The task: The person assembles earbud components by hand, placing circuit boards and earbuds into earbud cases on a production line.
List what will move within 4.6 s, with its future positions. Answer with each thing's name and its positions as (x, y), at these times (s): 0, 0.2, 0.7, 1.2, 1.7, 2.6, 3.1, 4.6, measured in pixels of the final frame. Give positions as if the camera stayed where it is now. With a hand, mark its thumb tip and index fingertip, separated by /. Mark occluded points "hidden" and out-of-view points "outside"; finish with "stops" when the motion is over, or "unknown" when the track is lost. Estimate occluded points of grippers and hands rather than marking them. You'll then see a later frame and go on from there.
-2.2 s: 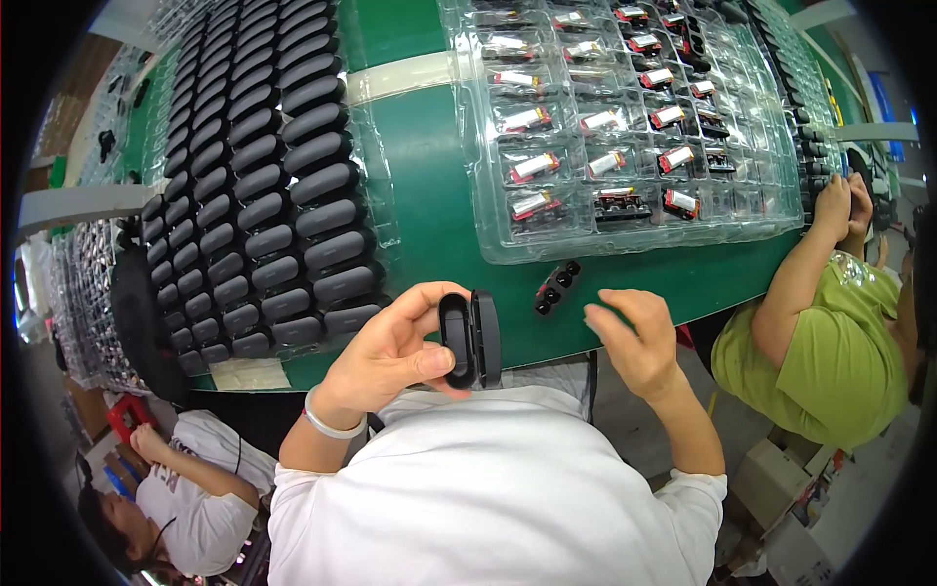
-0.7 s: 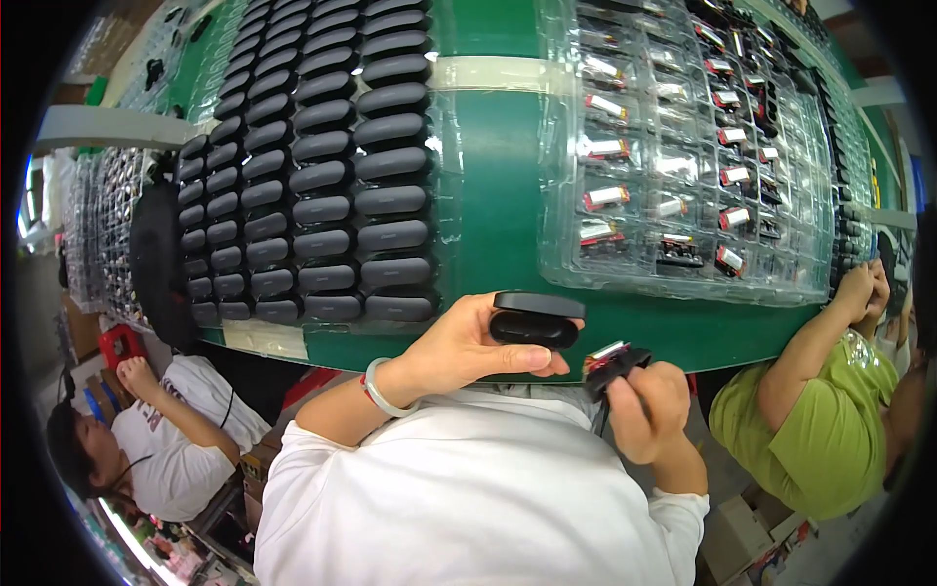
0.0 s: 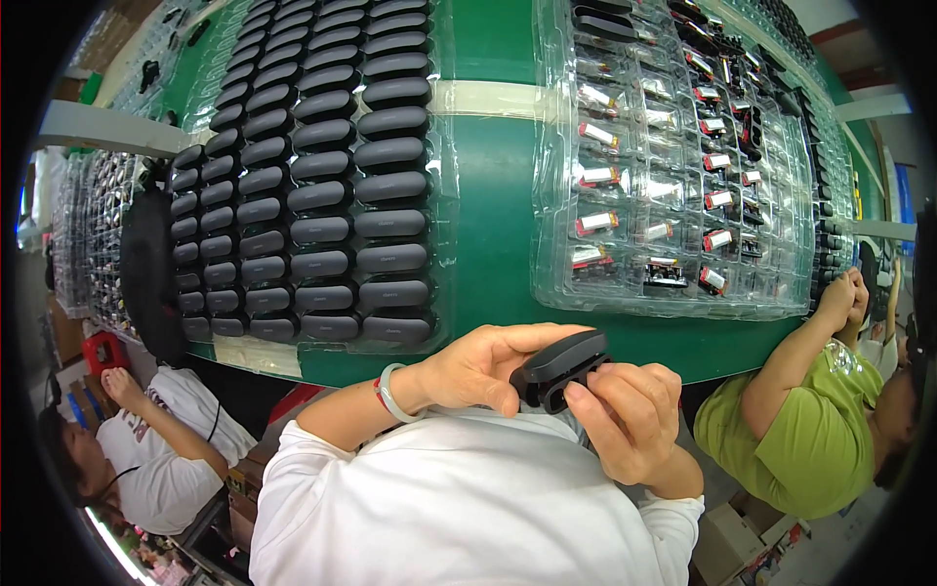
black earbud charging case: (559, 366) (557, 368) (546, 383) (549, 384) (550, 378) (542, 377) (536, 382) (552, 404)
black insert with circuit board and battery: (571, 387) (565, 384) (555, 403) (547, 403) (544, 396) (531, 397) (529, 402) (535, 425)
left hand: (517, 412)/(589, 329) (527, 415)/(595, 351) (506, 434)/(589, 367) (506, 441)/(584, 372) (509, 439)/(591, 365) (500, 437)/(584, 360) (487, 441)/(581, 369) (503, 459)/(585, 396)
right hand: (576, 404)/(573, 390) (580, 411)/(572, 392) (568, 421)/(557, 410) (576, 430)/(561, 410) (577, 432)/(557, 409) (570, 424)/(549, 401) (554, 425)/(535, 408) (539, 439)/(538, 428)

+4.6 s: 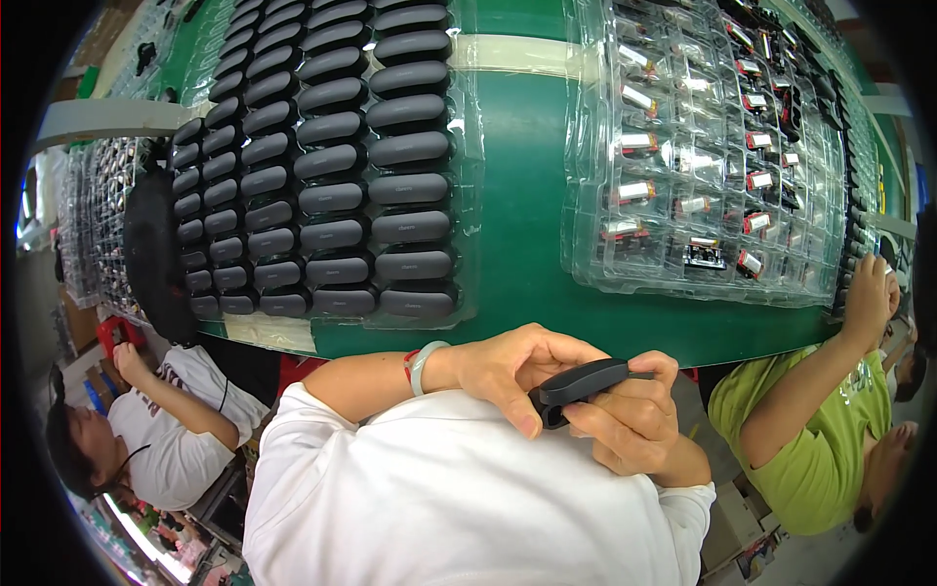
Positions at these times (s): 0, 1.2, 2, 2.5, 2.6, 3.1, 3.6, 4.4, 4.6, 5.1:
black earbud charging case: (580, 387) (533, 394) (579, 365) (570, 385) (571, 387) (571, 402) (568, 335) (596, 331) (558, 335) (198, 99)
left hand: (529, 448)/(613, 378) (486, 460)/(593, 383) (570, 391)/(620, 330) (563, 385)/(601, 330) (556, 387)/(598, 335) (524, 367)/(589, 351) (544, 338)/(578, 293) (582, 369)/(577, 330) (546, 359)/(576, 297) (202, 111)/(204, 88)
right hand: (564, 422)/(565, 413) (591, 425)/(605, 322) (602, 398)/(619, 329) (605, 380)/(620, 355) (607, 380)/(619, 357) (599, 393)/(608, 357) (583, 349)/(598, 303) (598, 404)/(615, 347) (564, 352)/(564, 331) (553, 345)/(549, 322)

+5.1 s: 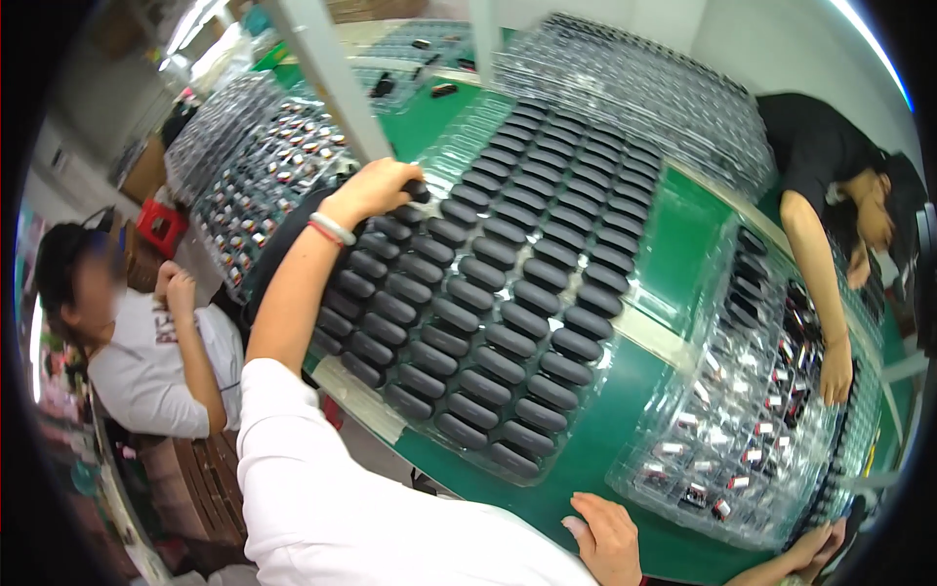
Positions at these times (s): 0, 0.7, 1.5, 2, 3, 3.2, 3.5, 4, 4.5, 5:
black earbud charging case: (751, 242) (751, 242) (751, 242) (749, 236) (758, 189) (752, 302) (589, 455) (599, 521) (637, 518) (627, 526)
black insert with circuit board and battery: (695, 495) (695, 495) (695, 495) (693, 490) (656, 547) (639, 535) (634, 524) (648, 515) (631, 552) (634, 547)
left hand: (404, 197)/(416, 180) (728, 219)/(726, 210) (724, 214)/(726, 208) (731, 225)/(733, 221) (736, 148)/(746, 147) (716, 240)/(719, 241) (578, 446)/(602, 426) (588, 527)/(598, 504) (618, 537)/(644, 498) (599, 543)/(638, 524)
right hand: (573, 517)/(580, 502) (572, 523)/(582, 501) (692, 511)/(703, 495) (684, 515)/(694, 499) (662, 556)/(657, 533) (643, 546)/(652, 527) (644, 549)/(653, 540) (632, 536)/(644, 520) (618, 561)/(626, 559) (622, 558)/(628, 553)

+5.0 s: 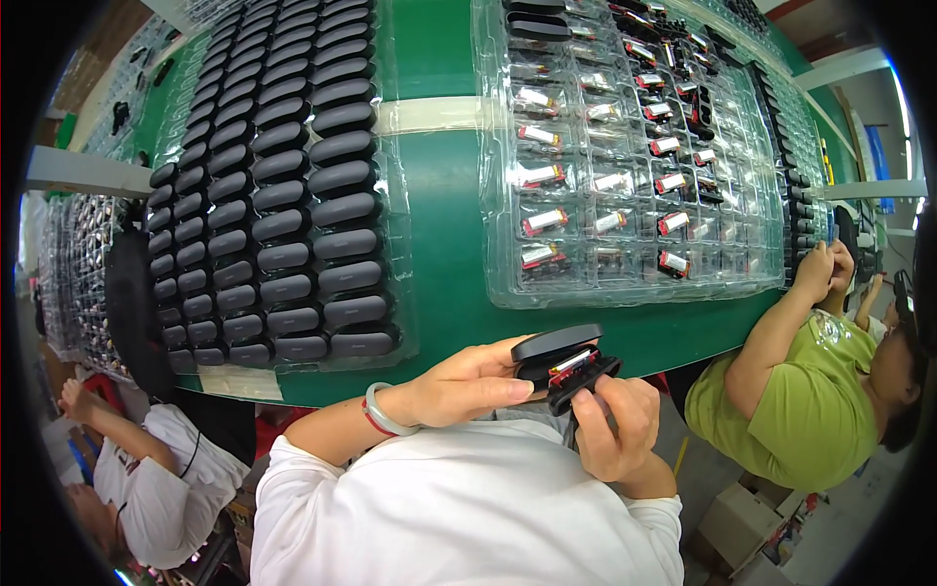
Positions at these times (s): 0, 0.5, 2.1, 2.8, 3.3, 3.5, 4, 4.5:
black earbud charging case: (555, 355) (550, 374) (535, 404) (538, 406) (544, 378) (551, 355) (525, 390) (531, 375)
black insert with circuit board and battery: (581, 378) (568, 397) (537, 427) (529, 431) (529, 402) hidden hidden hidden
left hand: (527, 395)/(575, 342) (519, 443)/(579, 336) (499, 461)/(576, 385) (498, 459)/(573, 389) (503, 434)/(575, 368) (524, 398)/(554, 335) (501, 377)/(531, 332) (483, 363)/(523, 326)
right hand: (580, 394)/(575, 391) (577, 416)/(570, 406) (558, 439)/(544, 428) (558, 440)/(543, 424) (551, 413)/(544, 397) (554, 395)/(552, 380) (549, 388)/(562, 345) (544, 365)/(551, 333)

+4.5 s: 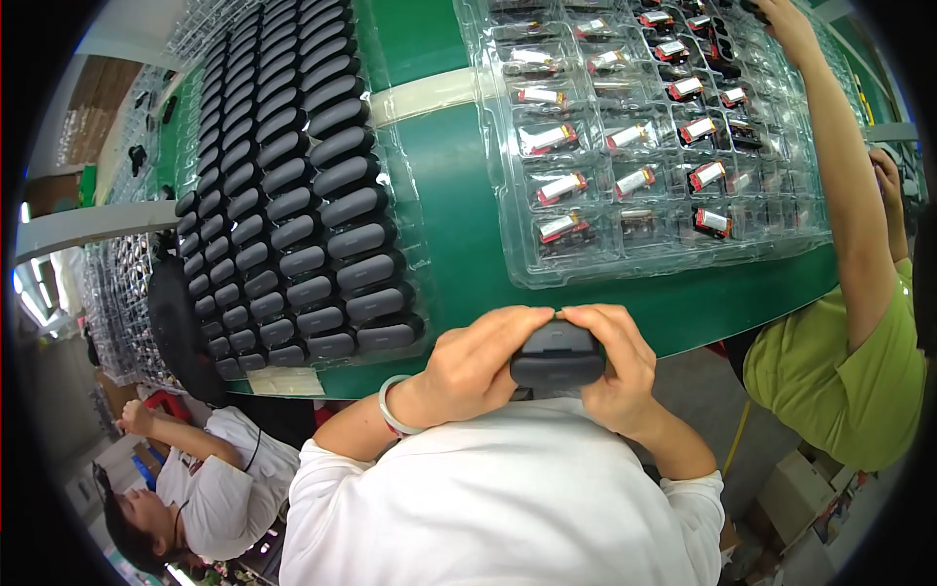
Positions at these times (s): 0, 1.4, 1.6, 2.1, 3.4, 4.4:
black earbud charging case: (558, 357) (574, 334) (557, 335) (521, 351) (524, 377) (544, 330)
left hand: (510, 346)/(543, 307) (552, 380)/(556, 308) (540, 353)/(546, 283) (523, 374)/(520, 272) (544, 411)/(540, 330) (523, 359)/(540, 307)
right hand: (576, 344)/(574, 312) (568, 354)/(545, 319) (573, 376)/(547, 301) (547, 380)/(538, 294) (547, 376)/(525, 350) (597, 421)/(572, 282)

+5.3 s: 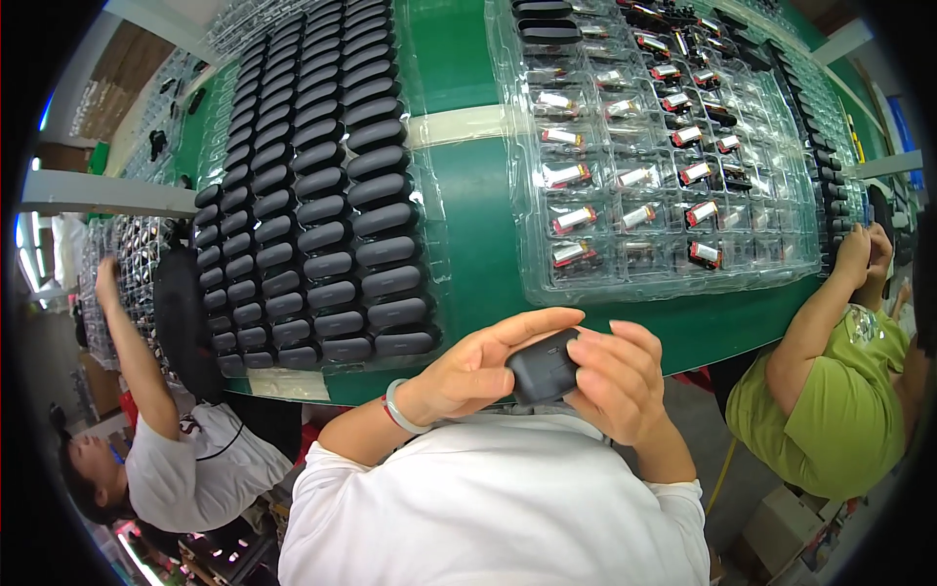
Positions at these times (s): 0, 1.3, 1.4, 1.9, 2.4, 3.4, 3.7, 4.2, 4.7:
black earbud charging case: (545, 366) (565, 369) (559, 370) (546, 353) (546, 349) (550, 350) (552, 367) (551, 423) (563, 355)
left hand: (515, 379)/(570, 314) (528, 391)/(546, 393) (524, 382)/(538, 370) (525, 372)/(531, 330) (516, 360)/(527, 324) (516, 382)/(518, 331) (537, 416)/(529, 296) (555, 422)/(574, 360) (541, 389)/(547, 336)
right hand: (566, 386)/(573, 378) (585, 384)/(588, 379) (580, 380)/(587, 363) (619, 376)/(600, 313) (617, 366)/(592, 315) (607, 340)/(562, 317) (537, 389)/(536, 338) (533, 424)/(555, 385) (588, 375)/(557, 338)

